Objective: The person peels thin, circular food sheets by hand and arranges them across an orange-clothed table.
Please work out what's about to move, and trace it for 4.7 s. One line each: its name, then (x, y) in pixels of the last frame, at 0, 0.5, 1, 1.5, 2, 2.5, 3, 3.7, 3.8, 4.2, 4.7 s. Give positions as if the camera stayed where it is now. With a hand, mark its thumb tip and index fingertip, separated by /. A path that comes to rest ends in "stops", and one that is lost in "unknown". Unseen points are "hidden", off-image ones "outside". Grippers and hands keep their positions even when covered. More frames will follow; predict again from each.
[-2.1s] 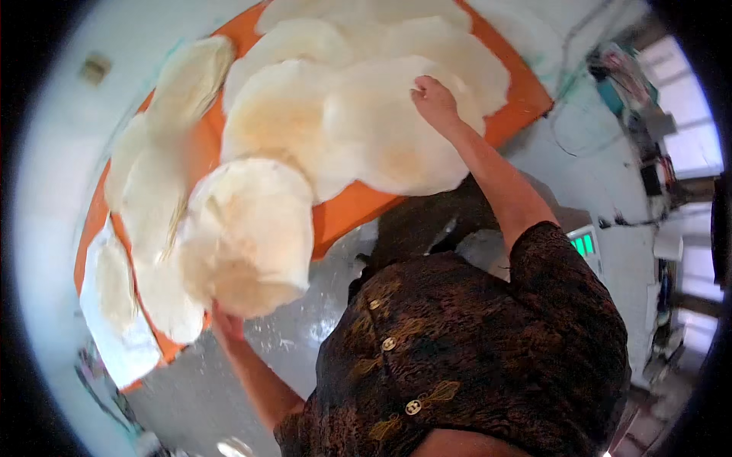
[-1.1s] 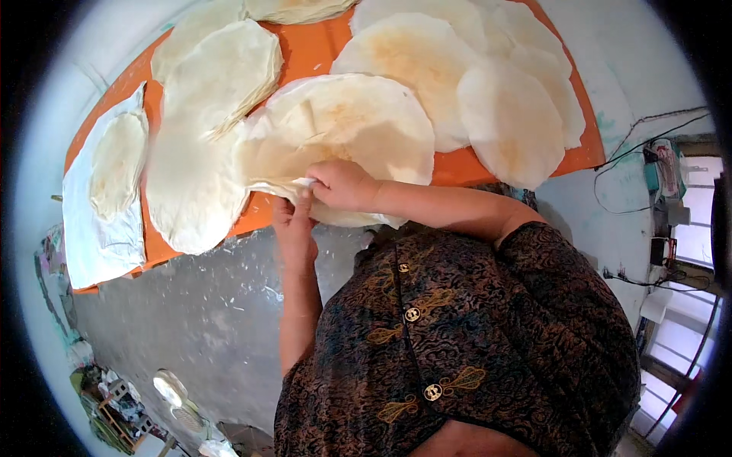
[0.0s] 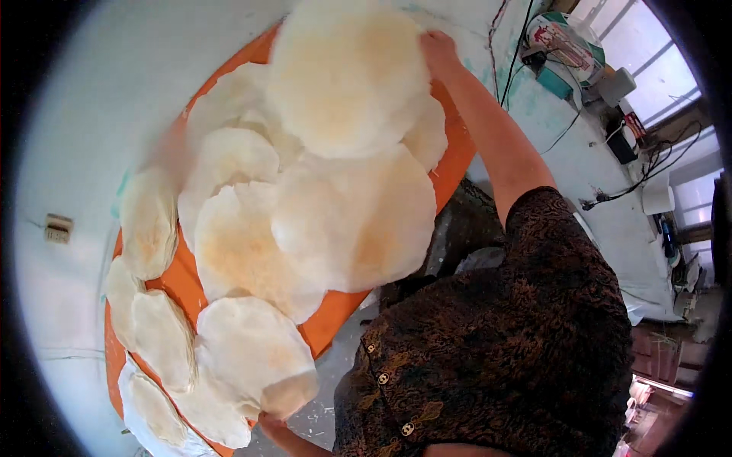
thin round food sheet: (347, 78) (393, 86) stops
thin round food sheet: (256, 354) (256, 353) (257, 336) (256, 335) (256, 336) (253, 339) (258, 323) (179, 217) (155, 140) (280, 65) (272, 66)
thin round food sheet: hidden hidden hidden hidden hidden hidden (261, 401) (252, 354) (259, 352) (258, 359) (225, 365)
left hand: (262, 409)/(266, 403) (262, 411)/(259, 398) (263, 401)/(257, 385) (264, 396)/(259, 384) (260, 394)/(258, 381) (262, 391)/(259, 385) (273, 399)/(273, 395) (271, 403)/(271, 401) (272, 407)/(272, 404) (273, 412)/(277, 405) (193, 399)/(190, 383)
right hand: (420, 40)/(418, 39) (371, 106)/(370, 96) (282, 400)/(261, 385) (268, 387)/(262, 379) (267, 380)/(259, 371) (265, 386)/(267, 384) (247, 326)/(251, 325) (110, 160)/(119, 152) (165, 72)/(163, 64) (317, 75)/(321, 76) (265, 323)/(231, 279)

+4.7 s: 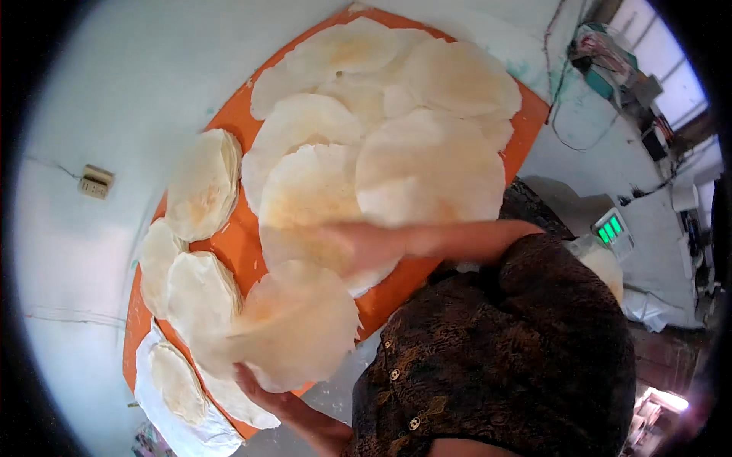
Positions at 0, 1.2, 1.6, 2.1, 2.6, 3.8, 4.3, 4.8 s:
thin round food sheet: (286, 326) (422, 94) (408, 101) stops
stack of round food sheets: (204, 185) (204, 185) (204, 185) (204, 185) (205, 187) (185, 205) (184, 273) (173, 341)
stack of pale round food sheets: (202, 297) (202, 297) (202, 297) (202, 297) (204, 306) (199, 415) stops
left hand: (236, 365)/(234, 349) (348, 278)/(347, 275) (315, 333)/(321, 329) (244, 379)/(249, 371) (223, 358)/(238, 354) (263, 372)/(269, 365) (219, 312)/(221, 298) (177, 362)/(174, 337)
right hand: (339, 281)/(308, 233) (443, 143)/(439, 144) (353, 179)/(350, 186) (244, 192)/(254, 197) (237, 185)/(246, 185) (160, 179)/(166, 173) (120, 227)/(126, 222) (111, 378)/(109, 356)

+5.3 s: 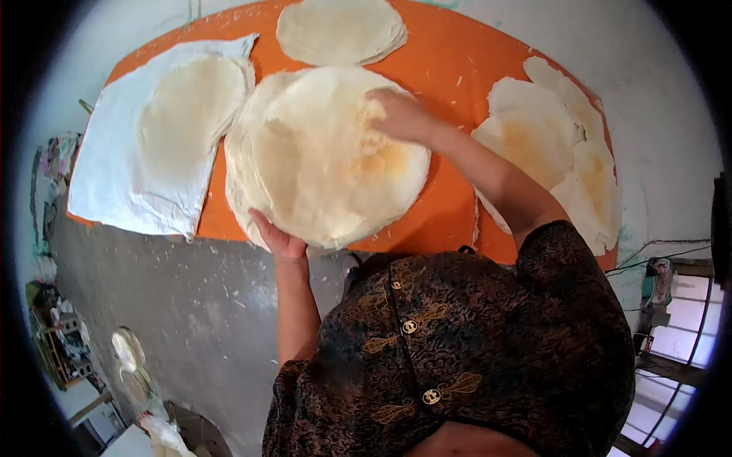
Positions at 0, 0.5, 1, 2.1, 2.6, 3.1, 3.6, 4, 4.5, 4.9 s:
stack of round food sheets: (340, 154) (353, 158) (350, 163) (352, 163) (344, 168) (329, 172) (320, 176) (342, 171) (349, 164) (347, 163)
thin round food sheet: (343, 151) (356, 149) (354, 153) (357, 152) (361, 152) (439, 34) (523, 69) stops
thin round food sheet: hidden hidden hidden hidden hidden (333, 171) (326, 173) (348, 170) (352, 162) (350, 159)
left hand: (253, 207)/(279, 184) (302, 199)/(312, 189) (311, 205)/(303, 196) (299, 201)/(294, 195) (290, 209)/(295, 202) (274, 218)/(281, 215) (264, 227)/(273, 223) (266, 219)/(275, 213) (292, 210)/(301, 195) (294, 202)/(302, 186)
right hand: (370, 124)/(367, 97) (305, 189)/(313, 171) (316, 189)/(320, 188) (316, 186)/(314, 186) (315, 157)/(314, 154) outside (504, 90)/(500, 92) (391, 122)/(391, 116) (328, 221)/(319, 181) (328, 218)/(327, 188)

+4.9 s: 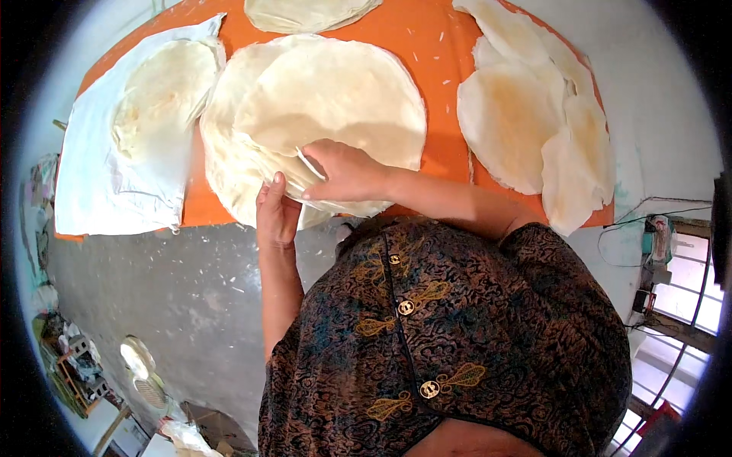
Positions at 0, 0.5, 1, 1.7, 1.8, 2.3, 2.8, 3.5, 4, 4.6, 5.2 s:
stack of round food sheets: (329, 126) (334, 127) (317, 148) (321, 138) (326, 138) (333, 125) (333, 127) (303, 141) (311, 134) (322, 129) (320, 130)
thin round food sheet: (332, 120) (336, 119) (340, 38) (484, 31) stops
thin round food sheet: hidden hidden (311, 156) (315, 142) (323, 142) (335, 120) (335, 120) (386, 14) (454, 89) (464, 89) (464, 89)
thin round food sheet: hidden hidden hidden hidden hidden hidden hidden (297, 139) (311, 136) (325, 126) (322, 123)
left hand: (277, 173)/(283, 156) (286, 172)/(283, 162) (266, 191)/(273, 190) (258, 195)/(265, 192) (260, 191)/(267, 187) (281, 168)/(287, 156) (297, 169)/(291, 156) (252, 180)/(250, 175) (245, 183)/(251, 179) (269, 181)/(274, 167) (273, 171)/(276, 155)
right hand: (315, 185)/(310, 154) (295, 163)/(291, 145) (362, 2)/(360, 1) (410, 52)/(407, 56) (395, 49)/(394, 47) (317, 191)/(307, 144) (320, 183)/(318, 162) outside (498, 137)/(500, 137) (302, 197)/(294, 164) (307, 183)/(309, 166)

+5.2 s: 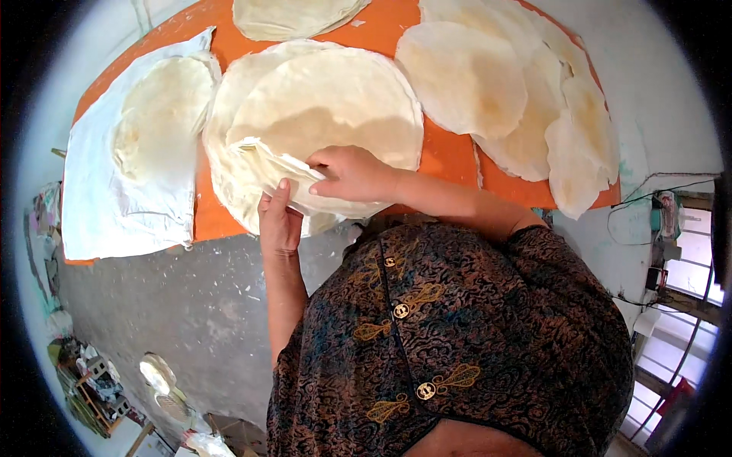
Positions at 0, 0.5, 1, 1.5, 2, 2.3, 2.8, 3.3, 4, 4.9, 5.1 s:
stack of round food sheets: (324, 135) (326, 135) (310, 141) (290, 147) (332, 134) (336, 130) (338, 128) (294, 140) (306, 134) (320, 130) (321, 130)
thin round food sheet: (326, 128) (331, 121) outside (545, 82) (562, 79) stops
thin round food sheet: hidden hidden (320, 139) (302, 144) (350, 129) (350, 121) (348, 113) (502, 41) (523, 138) (508, 133) (508, 133)
thin round food sheet: hidden hidden hidden hidden hidden hidden hidden (301, 141) (325, 135) (322, 120) (323, 118)
left hand: (281, 180)/(282, 163) (290, 188)/(279, 179) (262, 202)/(273, 201) (256, 207)/(263, 206) (277, 203)/(282, 187) (300, 200)/(298, 182) (304, 197)/(302, 189) (233, 199)/(237, 194) (250, 197)/(257, 182) (258, 182)/(279, 164) (274, 176)/(283, 164)
right hand: (316, 189)/(316, 172) (310, 178)/(314, 176) outside (572, 127)/(572, 128) (422, 97)/(418, 83) (330, 208)/(315, 168) (334, 187)/(328, 179) (522, 25)/(511, 12) (547, 184)/(560, 184) (321, 183)/(318, 164) (318, 188)/(316, 171)

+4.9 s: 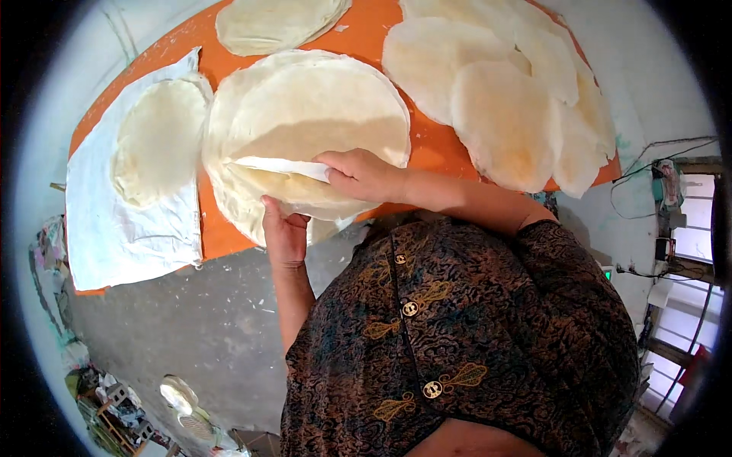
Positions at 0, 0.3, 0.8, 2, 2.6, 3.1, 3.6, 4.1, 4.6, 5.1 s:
stack of round food sheets: (317, 137) (318, 138) (317, 143) (319, 138) (297, 160) (297, 168) (299, 151) (290, 149) (298, 162) (290, 159)
thin round food sheet: (318, 128) (319, 126) (317, 132) (322, 124) outside outside outside stops
thin round food sheet: hidden hidden hidden hidden (297, 163) (296, 170) (301, 154) (290, 139) (289, 117) outside
left hand: (262, 195)/(280, 176) (277, 188)/(285, 174) (286, 192)/(284, 182) (299, 201)/(292, 185) (251, 232)/(248, 230) (249, 246)/(247, 238) (233, 225)/(243, 206) (254, 197)/(256, 185) (251, 211)/(252, 205) (235, 220)/(242, 213)
right hand: (324, 189)/(319, 172) (321, 195)/(317, 178) (322, 190)/(316, 184) (319, 199)/(314, 184) outside (465, 16)/(469, 14) (304, 101)/(301, 87) (280, 185)/(269, 153) (297, 91)/(289, 92) outside

